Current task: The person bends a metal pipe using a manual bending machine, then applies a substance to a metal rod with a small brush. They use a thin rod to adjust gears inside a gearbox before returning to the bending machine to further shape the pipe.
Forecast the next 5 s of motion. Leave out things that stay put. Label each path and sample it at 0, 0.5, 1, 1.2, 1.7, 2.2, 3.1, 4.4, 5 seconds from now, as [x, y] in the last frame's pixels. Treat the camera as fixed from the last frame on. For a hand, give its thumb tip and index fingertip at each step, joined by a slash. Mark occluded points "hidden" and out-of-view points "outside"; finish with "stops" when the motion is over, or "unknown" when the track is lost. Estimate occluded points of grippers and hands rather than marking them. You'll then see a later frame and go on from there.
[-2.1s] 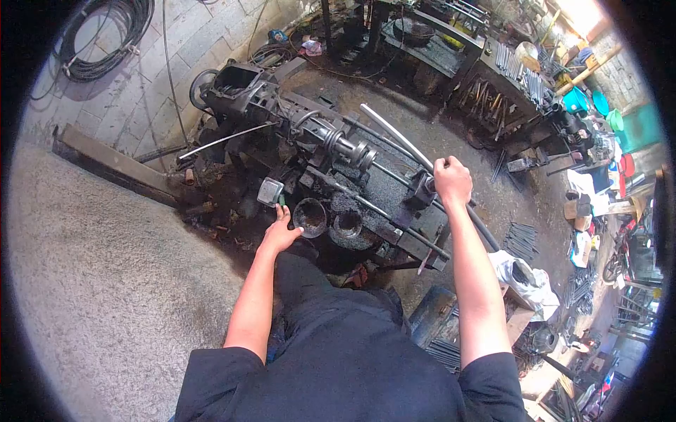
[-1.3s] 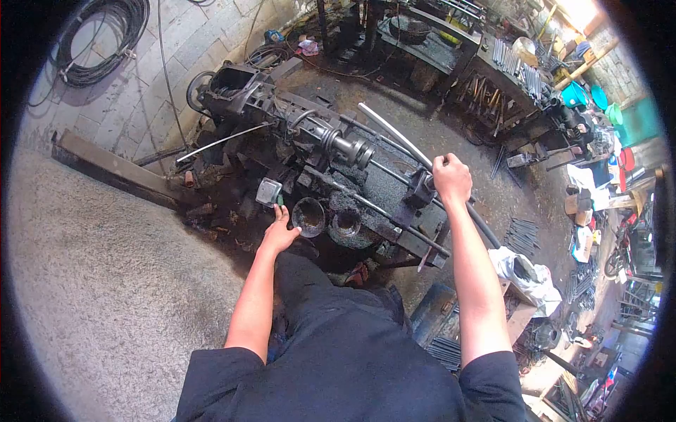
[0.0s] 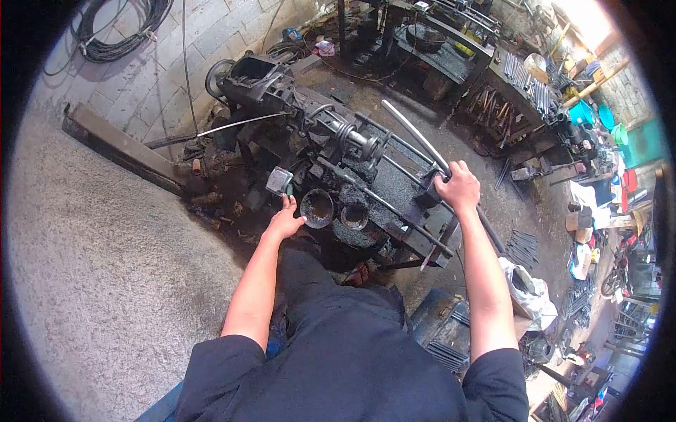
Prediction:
long steel pipe handle: [447, 170] [448, 170] [447, 170] [448, 171] [447, 170] [443, 171] [484, 206] [486, 207] [482, 163]
green switch lever: [289, 190] [290, 190] [289, 191] [288, 194] [286, 200] [289, 195] hidden [287, 206] [287, 206]
short steel rod workpiece: [404, 170] [404, 170] [404, 170] [404, 170] [404, 170] [404, 170] [404, 170] [404, 170] [411, 220]
sliding vise carriage: [431, 188] [431, 189] [432, 189] [432, 189] [432, 190] [435, 194] [460, 220] stops
left hand: [304, 219]/[290, 194] [305, 220]/[290, 194] [300, 215]/[291, 196] [293, 214]/[288, 203] [290, 223]/[284, 213] [299, 211]/[293, 210] [446, 157]/[441, 152] [449, 266]/[433, 267] [512, 173]/[492, 166]
right hand: [439, 175]/[452, 174] [441, 164]/[451, 170] [442, 176]/[453, 172] [442, 178]/[453, 172] [444, 175]/[454, 171] [469, 208]/[478, 210] [507, 235]/[508, 236] [518, 201]/[524, 194] [479, 233]/[477, 227]

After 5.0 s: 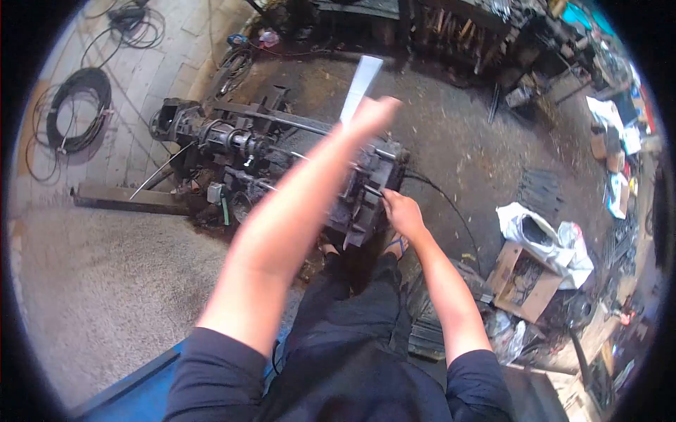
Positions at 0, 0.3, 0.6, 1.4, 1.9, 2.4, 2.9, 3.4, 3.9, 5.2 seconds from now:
long steel pipe handle: [352, 111] [344, 165] [324, 180] [359, 188] [347, 178] [347, 178] [347, 178] [347, 178] [291, 164] [280, 168]
short steel rod workpiece: [364, 187] [353, 191] [353, 191] [384, 214] [431, 221] [438, 216] [405, 208] [392, 202] [368, 181] [358, 178]
sliding vise carriage: [346, 188] [346, 188] [346, 188] [346, 188] [346, 188] [353, 191] [347, 196] [346, 193] [316, 179] [316, 179]
left hand: [396, 106]/[376, 106] [317, 210]/[330, 241] [329, 88]/[334, 98] [342, 204]/[354, 182] [304, 194]/[304, 189] [336, 184]/[338, 181] [334, 187]/[338, 180] [331, 180]/[335, 176] [312, 160]/[318, 160] [305, 158]/[307, 154]
right hand: [383, 200]/[382, 191] [383, 206]/[384, 197] [389, 214]/[390, 205] [429, 248]/[430, 253] [418, 234]/[414, 234] [382, 191]/[387, 191] [372, 185]/[372, 184] [364, 190]/[364, 187] [336, 173]/[342, 156] [263, 282]/[269, 278]

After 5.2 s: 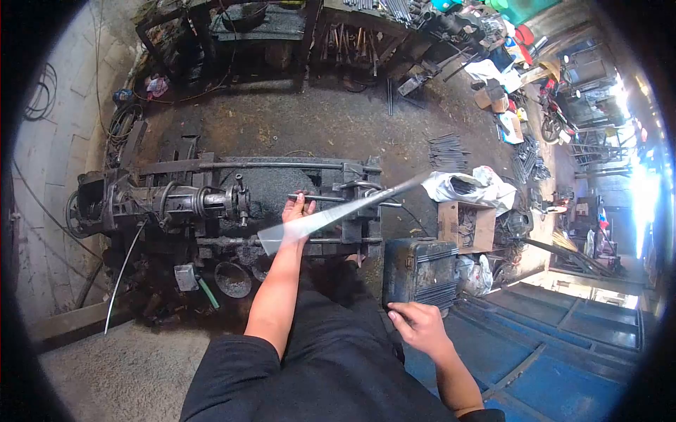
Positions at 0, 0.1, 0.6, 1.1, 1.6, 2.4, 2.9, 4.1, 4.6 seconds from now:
long steel pipe handle: [362, 204] [365, 188] [359, 184] [368, 180] [362, 204] [363, 202] [362, 196] stops
left hand: [299, 196]/[299, 192] [300, 195]/[300, 190] [299, 192]/[298, 189] [299, 194]/[298, 191] [296, 199]/[294, 198] [291, 202]/[293, 199] [294, 235]/[289, 227] [279, 188]/[279, 174] [291, 183]/[284, 174]
right hand: [393, 314]/[393, 307] [394, 309]/[394, 302] [414, 225]/[417, 200] [408, 275]/[407, 266] [418, 193]/[414, 169] [421, 247]/[420, 235] [422, 160]/[426, 163] [432, 197]/[434, 205] [430, 197]/[433, 203]

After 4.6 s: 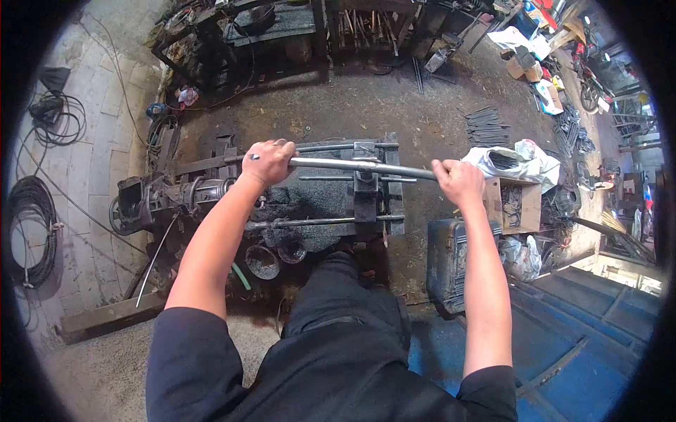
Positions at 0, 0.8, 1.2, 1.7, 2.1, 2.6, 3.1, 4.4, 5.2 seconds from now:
small brush: [386, 235] [386, 235] [386, 235] [386, 235] [389, 238] [378, 234] [369, 232] [326, 236] [330, 199]
left hand: [296, 164]/[287, 156] [288, 160]/[285, 151] [290, 160]/[284, 152] [289, 144]/[287, 140] [301, 200]/[303, 185] [344, 206]/[345, 202] [357, 206]/[357, 204] [302, 181]/[307, 176] [305, 177]/[306, 175]
right hand: [439, 165]/[447, 172] [444, 182]/[449, 177] [442, 180]/[446, 173] [441, 193]/[448, 187] [387, 244]/[403, 236] [379, 235]/[382, 245] [368, 235]/[370, 234] [329, 257]/[327, 259] [330, 215]/[328, 217]

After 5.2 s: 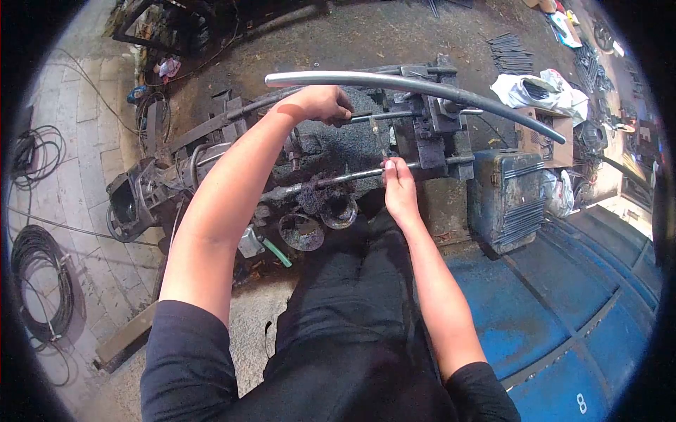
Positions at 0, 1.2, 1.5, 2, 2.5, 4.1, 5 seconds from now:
small brush: [379, 140] [376, 135] [376, 145] [363, 133] [358, 128] [375, 135] [358, 144]
short metal gauge piece: [350, 119] [351, 118] [350, 119] [333, 139] [379, 206] hidden hidden
left hand: [347, 116]/[347, 114] [347, 119]/[348, 116] [347, 118]/[348, 115] [332, 157]/[327, 147] [374, 215]/[373, 209] [419, 183]/[414, 167] [401, 217]/[397, 208]
right hand: [388, 163]/[384, 165] [385, 157]/[380, 162] [385, 166]/[383, 167] [370, 156]/[371, 157] [372, 143]/[376, 147] [383, 160]/[386, 158] [375, 159]/[377, 162]

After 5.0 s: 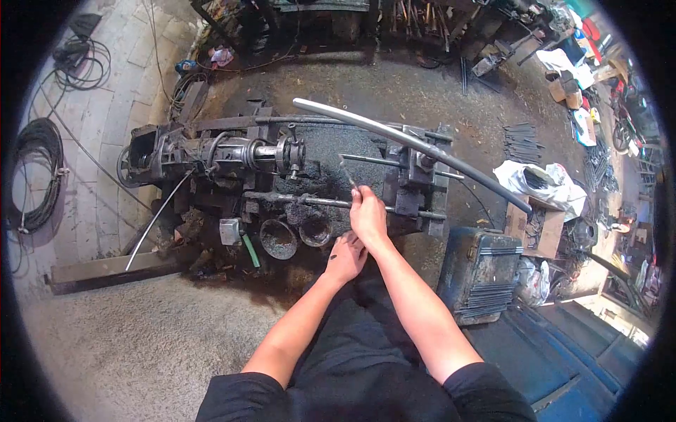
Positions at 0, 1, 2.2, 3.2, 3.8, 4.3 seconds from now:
small brush: [349, 176] [420, 225] hidden hidden hidden hidden
long thin metal rod: [153, 220] [153, 220] [150, 216] [144, 191] [132, 191] [122, 152]
left hand: [366, 250]/[365, 241] [389, 232]/[385, 226] [122, 217]/[115, 206] [124, 161]/[120, 148] [122, 157]/[120, 146] [124, 159]/[124, 151]
right hand: [357, 190]/[359, 194] [398, 236]/[408, 224] [146, 198]/[144, 201] [138, 181]/[146, 164] [128, 194]/[132, 185] [120, 160]/[121, 158]

